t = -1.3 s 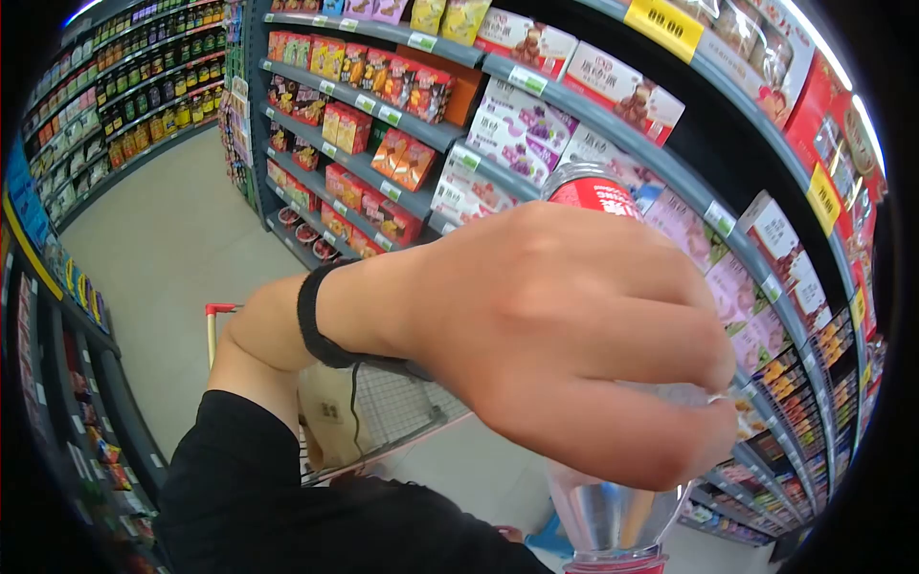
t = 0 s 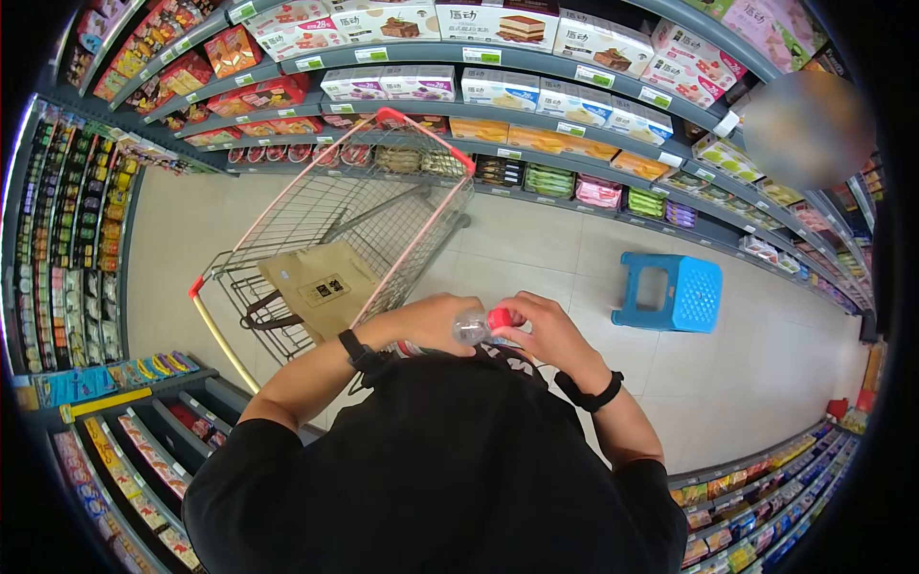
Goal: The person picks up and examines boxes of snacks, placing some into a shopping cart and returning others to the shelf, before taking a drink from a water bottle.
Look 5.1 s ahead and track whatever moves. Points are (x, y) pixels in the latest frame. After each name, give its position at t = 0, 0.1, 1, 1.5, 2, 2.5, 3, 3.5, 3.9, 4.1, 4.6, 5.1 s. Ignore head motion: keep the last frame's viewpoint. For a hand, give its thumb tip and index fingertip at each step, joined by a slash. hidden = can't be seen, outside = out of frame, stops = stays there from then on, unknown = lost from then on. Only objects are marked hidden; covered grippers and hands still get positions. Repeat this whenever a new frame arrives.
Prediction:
clear plastic water bottle with red label: (468, 327) (468, 322) (422, 228) (414, 239) (407, 250) stops
red bottle cap: (500, 319) (498, 312) (402, 192) hidden hidden hidden (387, 281) stops
wire shopping cart with red trim: (345, 237) (345, 237) (345, 237) (345, 237) (348, 234) (355, 228) (347, 237) (349, 249) (355, 241) (354, 239) (343, 263) (340, 261)
left hand: (469, 352)/(481, 320) (471, 348)/(480, 314) (414, 198)/(409, 183) (442, 191)/(441, 185) (441, 212)/(437, 220) (449, 207)/(447, 223) (442, 201)/(441, 221) (449, 217)/(442, 231) (453, 219)/(446, 228) (451, 214)/(442, 222) (426, 238)/(413, 245) (422, 231)/(415, 237)
right hand: (500, 330)/(503, 315) (497, 320)/(503, 312) (564, 362)/(560, 374) (592, 367)/(589, 377) (648, 355)/(646, 362) (657, 366)/(652, 373) (663, 334)/(660, 340) (669, 295)/(667, 302) (662, 322)/(659, 330) (666, 322)/(663, 329) (685, 263)/(690, 267) (657, 290)/(658, 293)

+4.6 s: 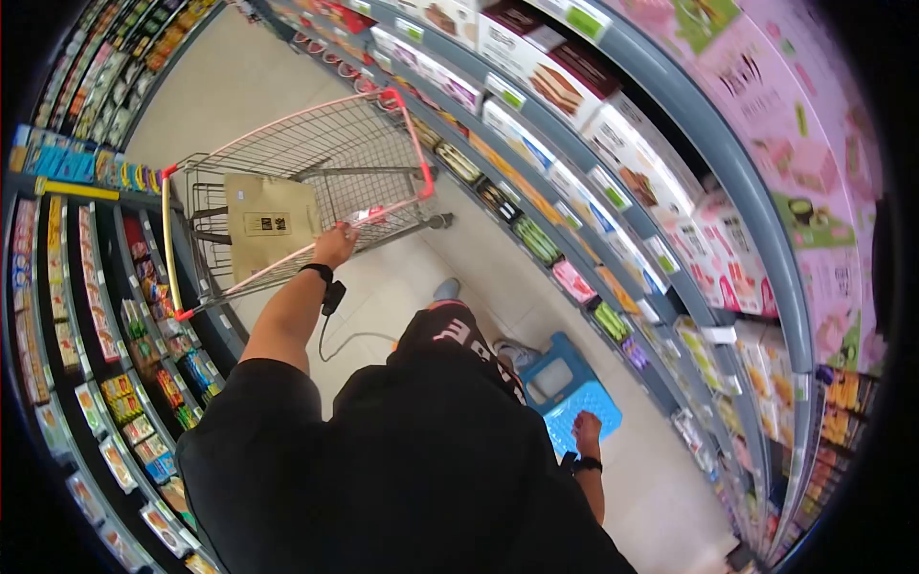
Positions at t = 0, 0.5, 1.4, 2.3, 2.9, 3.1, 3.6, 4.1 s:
wire shopping cart with red trim: (302, 198) (292, 190) (281, 196) (265, 173) (263, 153) (261, 147) (239, 117) (224, 104)
left hand: (355, 230)/(345, 227) (358, 221)/(354, 221) (326, 233)/(320, 233) (310, 195)/(307, 200) (289, 181)/(283, 188) (280, 174)/(275, 183) (257, 125)/(254, 137) (244, 101)/(240, 112)
right hand: (580, 411)/(581, 418) (525, 418)/(522, 421) (546, 375)/(545, 377) (463, 367)/(462, 369) (458, 335)/(455, 339) (463, 310)/(460, 315) (397, 261)/(396, 264) (365, 251)/(363, 254)

